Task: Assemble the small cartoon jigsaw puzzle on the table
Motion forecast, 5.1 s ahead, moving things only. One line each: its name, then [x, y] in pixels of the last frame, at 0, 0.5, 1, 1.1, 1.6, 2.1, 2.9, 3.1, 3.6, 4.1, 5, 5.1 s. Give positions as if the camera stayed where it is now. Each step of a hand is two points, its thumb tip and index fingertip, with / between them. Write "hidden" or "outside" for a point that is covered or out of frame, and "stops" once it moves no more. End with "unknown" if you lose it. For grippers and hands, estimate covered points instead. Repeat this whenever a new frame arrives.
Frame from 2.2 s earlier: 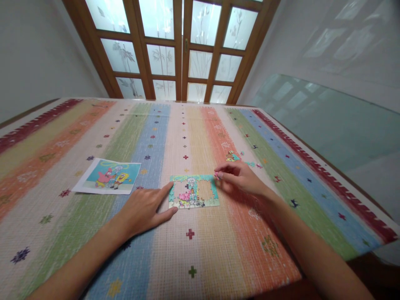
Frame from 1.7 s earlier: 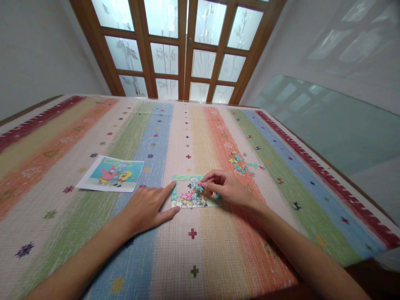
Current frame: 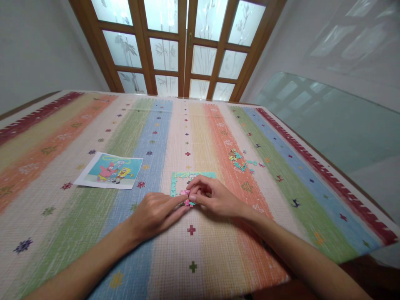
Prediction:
small pink and teal jigsaw piece: [188, 193] [187, 196] [187, 199] [187, 200] [185, 200] [183, 184] [181, 186] [180, 186] [180, 186] hidden hidden hidden
left hand: [185, 209]/[189, 198] [185, 209]/[189, 202] [186, 209]/[181, 205] [187, 210]/[181, 206] [189, 216]/[180, 210] [184, 210]/[175, 208] [185, 213]/[181, 202] [184, 214]/[182, 202] [184, 213]/[181, 203] [183, 212]/[183, 204] [181, 208]/[182, 202] [180, 207]/[182, 201]
right hand: [188, 198]/[188, 195] [187, 199]/[188, 200] [190, 200]/[187, 201] [189, 201]/[187, 202] [189, 201]/[184, 202] [187, 183]/[182, 185] [184, 185]/[178, 188] [183, 186]/[178, 188] [183, 184]/[180, 184] [202, 174]/[197, 176] [233, 162]/[231, 161] [247, 164]/[247, 164]

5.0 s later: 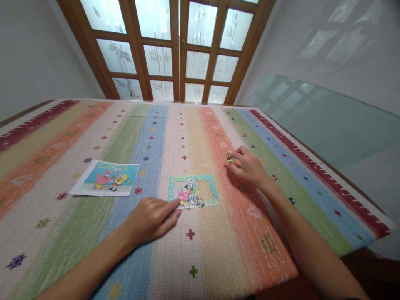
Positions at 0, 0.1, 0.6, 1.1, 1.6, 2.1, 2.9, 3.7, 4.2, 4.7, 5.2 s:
small turquoise jigsaw piece: [247, 171] [248, 171] [248, 170] [247, 171] [240, 177] [237, 180] [229, 179] [179, 190] [175, 190] [177, 188] [177, 192]
left hand: [179, 212]/[180, 206] [179, 211]/[180, 206] [178, 210]/[180, 202] [176, 206]/[180, 196] [176, 207]/[179, 195] [175, 205]/[179, 194] [172, 201]/[175, 191] [171, 200]/[171, 191] [169, 200]/[172, 191] [170, 200]/[174, 192] [170, 200]/[175, 194]
right hand: [229, 164]/[227, 163] [243, 165]/[243, 165] [249, 173]/[249, 173] [246, 173]/[249, 173] [241, 179]/[243, 178] [237, 183]/[240, 182] [230, 181]/[234, 182] [181, 191]/[181, 191] [176, 191]/[177, 192] [180, 188]/[180, 190] [183, 199]/[180, 195]

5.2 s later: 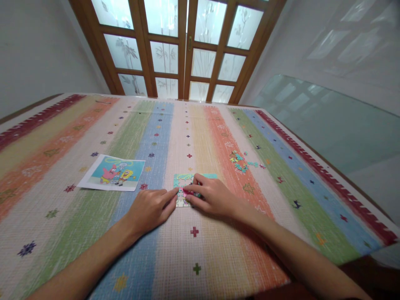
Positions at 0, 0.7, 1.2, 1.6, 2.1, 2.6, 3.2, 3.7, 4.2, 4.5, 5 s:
right hand: [188, 197]/[185, 193] [183, 201]/[186, 196] [206, 208]/[199, 174] [212, 209]/[200, 176] stops

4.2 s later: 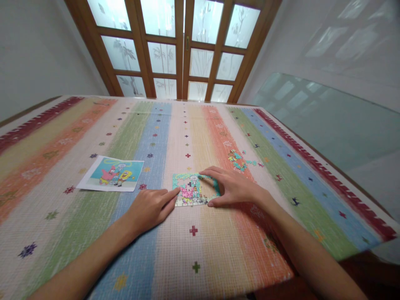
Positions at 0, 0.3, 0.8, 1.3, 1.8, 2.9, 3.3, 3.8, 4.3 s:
small teal-green jigsaw piece: hidden hidden hidden hidden hidden [243, 158] [216, 161] [190, 179] [188, 180]
right hand: [210, 205]/[198, 177] [210, 206]/[198, 177] [210, 206]/[197, 178] [209, 208]/[197, 180] [206, 204]/[198, 176] [244, 158]/[243, 159] [219, 160]/[221, 163] [193, 178]/[193, 181] [190, 178]/[190, 181]

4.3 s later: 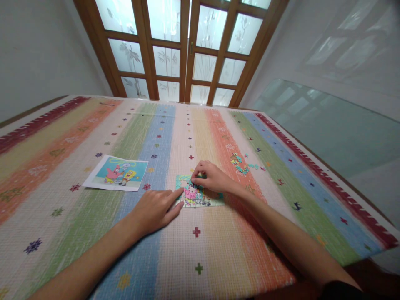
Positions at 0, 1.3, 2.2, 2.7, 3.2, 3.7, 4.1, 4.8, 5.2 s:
right hand: [193, 180]/[193, 183] [190, 180]/[191, 182] [190, 180]/[189, 179] [189, 181]/[187, 177] [188, 183]/[187, 178] [189, 183]/[187, 179] [185, 203]/[184, 177] [208, 209]/[198, 169] [216, 210]/[208, 172]

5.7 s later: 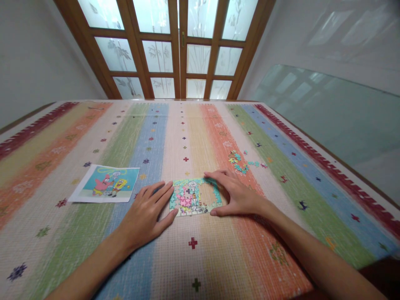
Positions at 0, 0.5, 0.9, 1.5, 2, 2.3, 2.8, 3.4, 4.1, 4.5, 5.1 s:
left hand: [174, 209]/[178, 189] [175, 209]/[178, 189] [173, 208]/[182, 194] [174, 208]/[183, 193] [173, 207]/[180, 188] [172, 207]/[177, 189] [165, 201]/[174, 189] [161, 201]/[172, 191] [164, 197]/[169, 187] [169, 203]/[170, 194] [175, 209]/[171, 191]
right hand: [213, 214]/[204, 175] [213, 213]/[203, 176] [213, 213]/[203, 178] [213, 213]/[203, 179] [213, 213]/[204, 176] [213, 213]/[204, 176] [213, 214]/[203, 178] [211, 214]/[202, 180] [210, 198]/[202, 183] [243, 160]/[242, 158] [262, 168]/[262, 167]

